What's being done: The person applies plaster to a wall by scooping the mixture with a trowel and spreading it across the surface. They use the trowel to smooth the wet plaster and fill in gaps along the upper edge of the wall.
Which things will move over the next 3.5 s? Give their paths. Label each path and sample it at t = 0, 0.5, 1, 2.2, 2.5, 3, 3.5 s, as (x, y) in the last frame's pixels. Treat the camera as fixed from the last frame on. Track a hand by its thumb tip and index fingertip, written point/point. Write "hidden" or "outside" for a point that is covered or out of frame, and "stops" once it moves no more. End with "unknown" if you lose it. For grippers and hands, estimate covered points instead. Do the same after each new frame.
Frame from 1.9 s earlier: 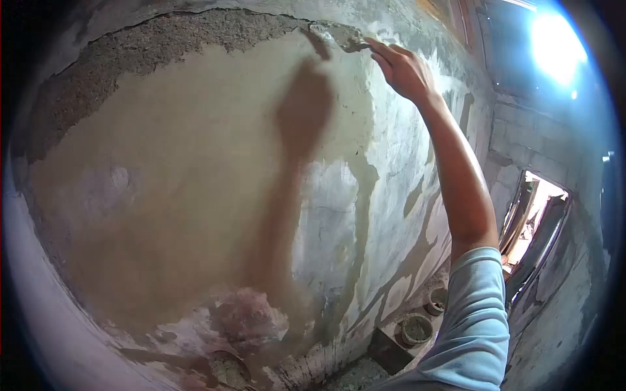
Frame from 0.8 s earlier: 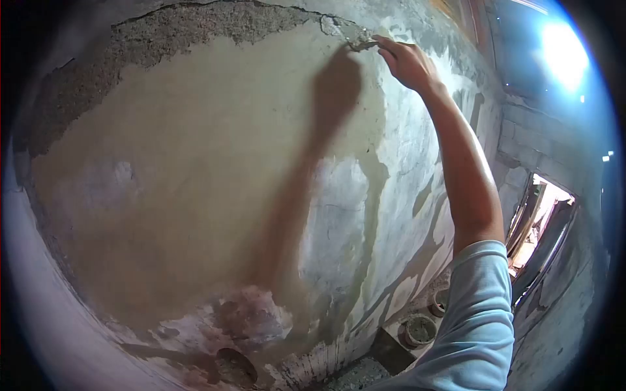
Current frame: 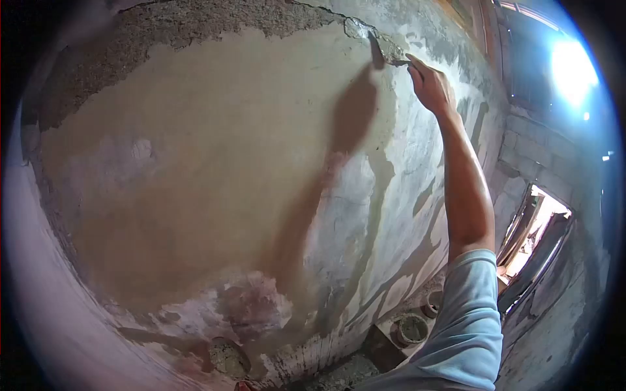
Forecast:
small pointed trowel with wooden handle: (390, 52) (380, 54) (352, 50) (380, 55) (316, 71) (280, 319) (285, 347)
large rounded trowel loaded with plaster: (230, 358) (231, 358) (232, 351) (228, 365) (222, 363) (238, 351) (245, 359)
left hand: (246, 367)/(260, 359) (238, 378)/(250, 371) (237, 377)/(249, 374) (236, 389)/outside (232, 389)/outside (242, 379)/(252, 386) (247, 388)/outside
right hand: (409, 67)/(406, 52) (393, 66)/(392, 56) (370, 67)/(372, 55) (385, 68)/(387, 62) (331, 90)/(335, 81) (299, 339)/(298, 340) (308, 357)/(300, 351)

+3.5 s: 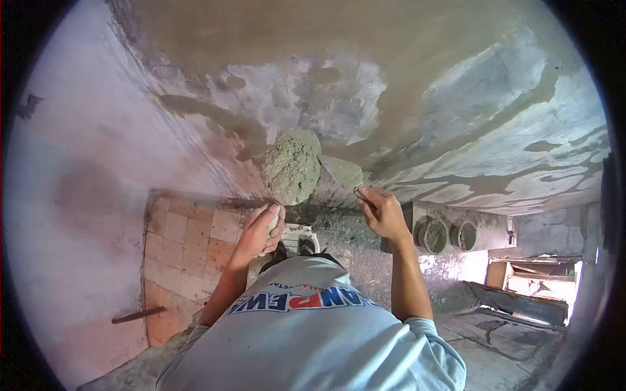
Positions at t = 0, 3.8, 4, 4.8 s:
large rounded trowel loaded with plaster: (292, 168) hidden (277, 150) (286, 145)

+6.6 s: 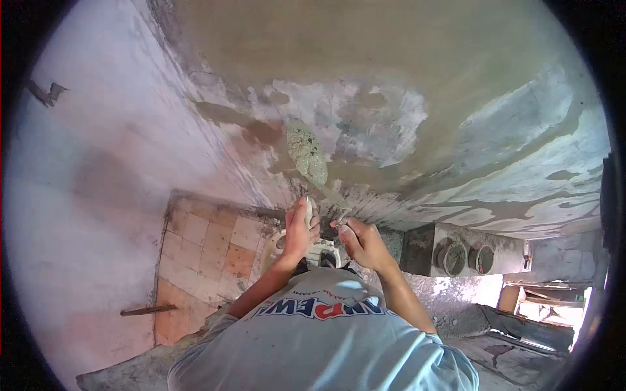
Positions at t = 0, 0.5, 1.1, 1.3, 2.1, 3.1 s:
small pointed trowel with wooden handle: (335, 199) (312, 182) (300, 157) (311, 157) (377, 148) (351, 199)
large rounded trowel loaded with plaster: (306, 154) (306, 152) (284, 162) (287, 164) (311, 171) (318, 172)
left hand: (301, 199)/(313, 208) (320, 212)/(309, 202) (296, 206)/(306, 209) (289, 208)/(303, 221) (292, 214)/(302, 234) (307, 214)/(317, 231)
right hand: (344, 229)/(337, 227) (318, 209)/(322, 221) (315, 158)/(288, 169) (345, 170)/(314, 181) (394, 180)/(391, 170) (364, 233)/(364, 217)

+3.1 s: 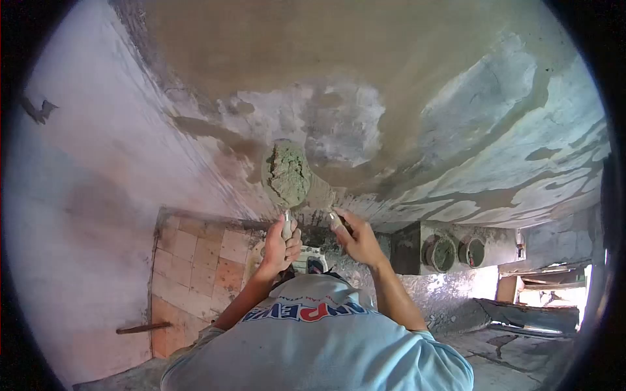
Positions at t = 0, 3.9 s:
left hand: (280, 214)/(291, 230) (277, 213)/(289, 216)

